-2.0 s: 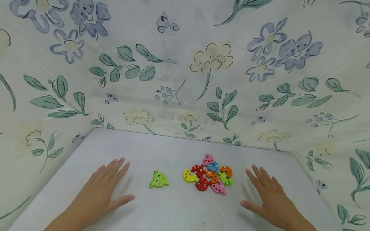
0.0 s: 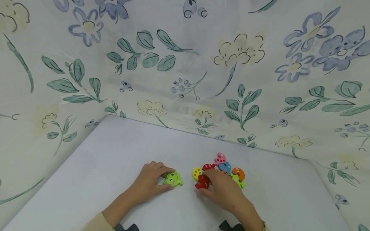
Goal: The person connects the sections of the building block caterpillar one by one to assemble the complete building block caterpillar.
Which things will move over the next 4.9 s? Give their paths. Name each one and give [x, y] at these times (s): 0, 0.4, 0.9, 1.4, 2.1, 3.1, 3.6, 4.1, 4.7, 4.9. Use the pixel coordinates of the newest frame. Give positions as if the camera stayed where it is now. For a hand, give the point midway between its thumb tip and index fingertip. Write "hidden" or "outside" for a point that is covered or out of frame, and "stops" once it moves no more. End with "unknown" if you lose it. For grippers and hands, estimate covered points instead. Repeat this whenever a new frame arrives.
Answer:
red number 2 block: [203, 182] [187, 181] [185, 180] [187, 180] [186, 183] [186, 185] [183, 187] stops
orange dotted number 3 block: [223, 177] [223, 177] [223, 177] [223, 177] [223, 177] [220, 179] [216, 180] [199, 189] [194, 190] [194, 190]
right hand: [196, 185] [180, 184] [177, 182] [179, 183] [181, 185] [216, 182] [211, 183] [194, 192] [190, 193] [190, 193]

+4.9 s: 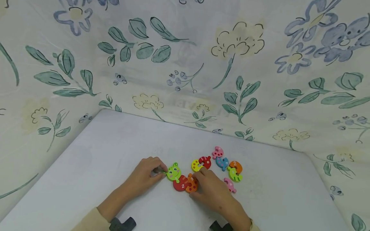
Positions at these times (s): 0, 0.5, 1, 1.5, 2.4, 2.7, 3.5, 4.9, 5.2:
red number 2 block: [180, 184] [180, 184] [180, 184] [180, 184] [180, 184] [180, 184] [176, 182] [173, 188] [173, 188]
orange dotted number 3 block: [191, 185] [189, 185] [189, 185] [189, 185] [189, 185] [189, 185] [187, 184] [184, 193] [183, 194]
pink dotted number 4 block: [230, 185] [230, 185] [230, 185] [230, 185] [230, 185] [230, 185] [230, 185] [198, 185] [188, 184]
yellow dotted number 7 block: [197, 166] [196, 166] [198, 172] [201, 179] [204, 175] stops
right hand: [187, 188] [192, 181] [194, 178] [201, 183] [222, 167] [228, 167] [230, 169] [191, 188] [181, 186]

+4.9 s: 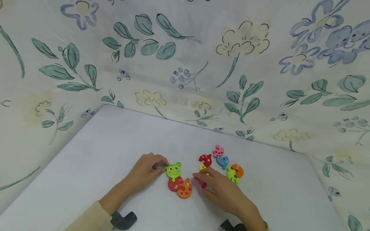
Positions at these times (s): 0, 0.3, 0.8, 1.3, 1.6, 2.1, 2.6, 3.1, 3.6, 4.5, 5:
red number 2 block: [175, 184] [174, 184] [171, 181] [172, 180] [171, 179] [167, 180] stops
orange dotted number 3 block: [184, 190] [183, 190] [179, 188] [174, 187] stops
pink dotted number 4 block: [200, 182] [189, 181] [189, 181] [185, 180] stops
green striped number 5 block: [232, 176] [232, 176] [232, 176] hidden hidden hidden [233, 178] [221, 183] [205, 189] [219, 215] [194, 194]
small orange tail block: [238, 170] [238, 170] [238, 170] [238, 170] [238, 170] [239, 170] [240, 170] [240, 175] [240, 179] stops
right hand: [192, 185] [182, 183] [179, 185] [203, 167] [200, 166] [211, 163] [231, 174] [219, 182] [201, 189] [210, 216] [186, 192]

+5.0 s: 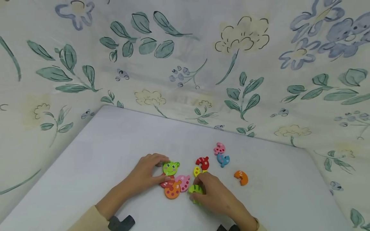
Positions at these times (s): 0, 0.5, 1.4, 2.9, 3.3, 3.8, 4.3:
green striped number 5 block: [196, 192] [185, 177] [190, 174] stops
blue number 6 block: [223, 160] [223, 160] hidden [224, 158] [224, 157] [195, 185] [194, 186]
red striped number 8 block: [203, 163] [203, 163] [211, 164] [223, 169] stops
right hand: [188, 191] [182, 175] [207, 166] [219, 159] [220, 158] [189, 188] [190, 186]

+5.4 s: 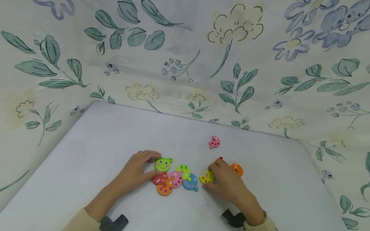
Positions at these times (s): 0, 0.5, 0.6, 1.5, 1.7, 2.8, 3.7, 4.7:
yellow dotted number 7 block: [207, 178] [199, 189] [198, 190] [200, 183] stops
red striped number 8 block: [221, 159] [221, 159] [221, 159] [219, 165] [219, 166] [222, 167] [222, 166] [207, 172]
right hand: [201, 179] [194, 192] [193, 193] [204, 175] [211, 169] [219, 170] [224, 166] [204, 174]

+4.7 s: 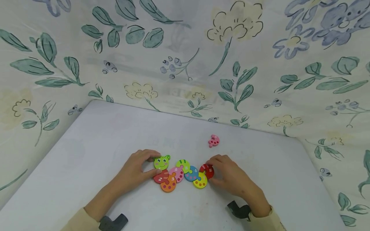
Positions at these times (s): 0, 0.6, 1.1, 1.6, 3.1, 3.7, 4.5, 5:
small pink dotted block: [214, 141] [214, 141] [214, 141] [215, 139] [212, 162] [211, 164] [212, 167] [212, 167]
right hand: [203, 173] [202, 173] [212, 156] [210, 141] [203, 169] [204, 173] [225, 167] [231, 168]

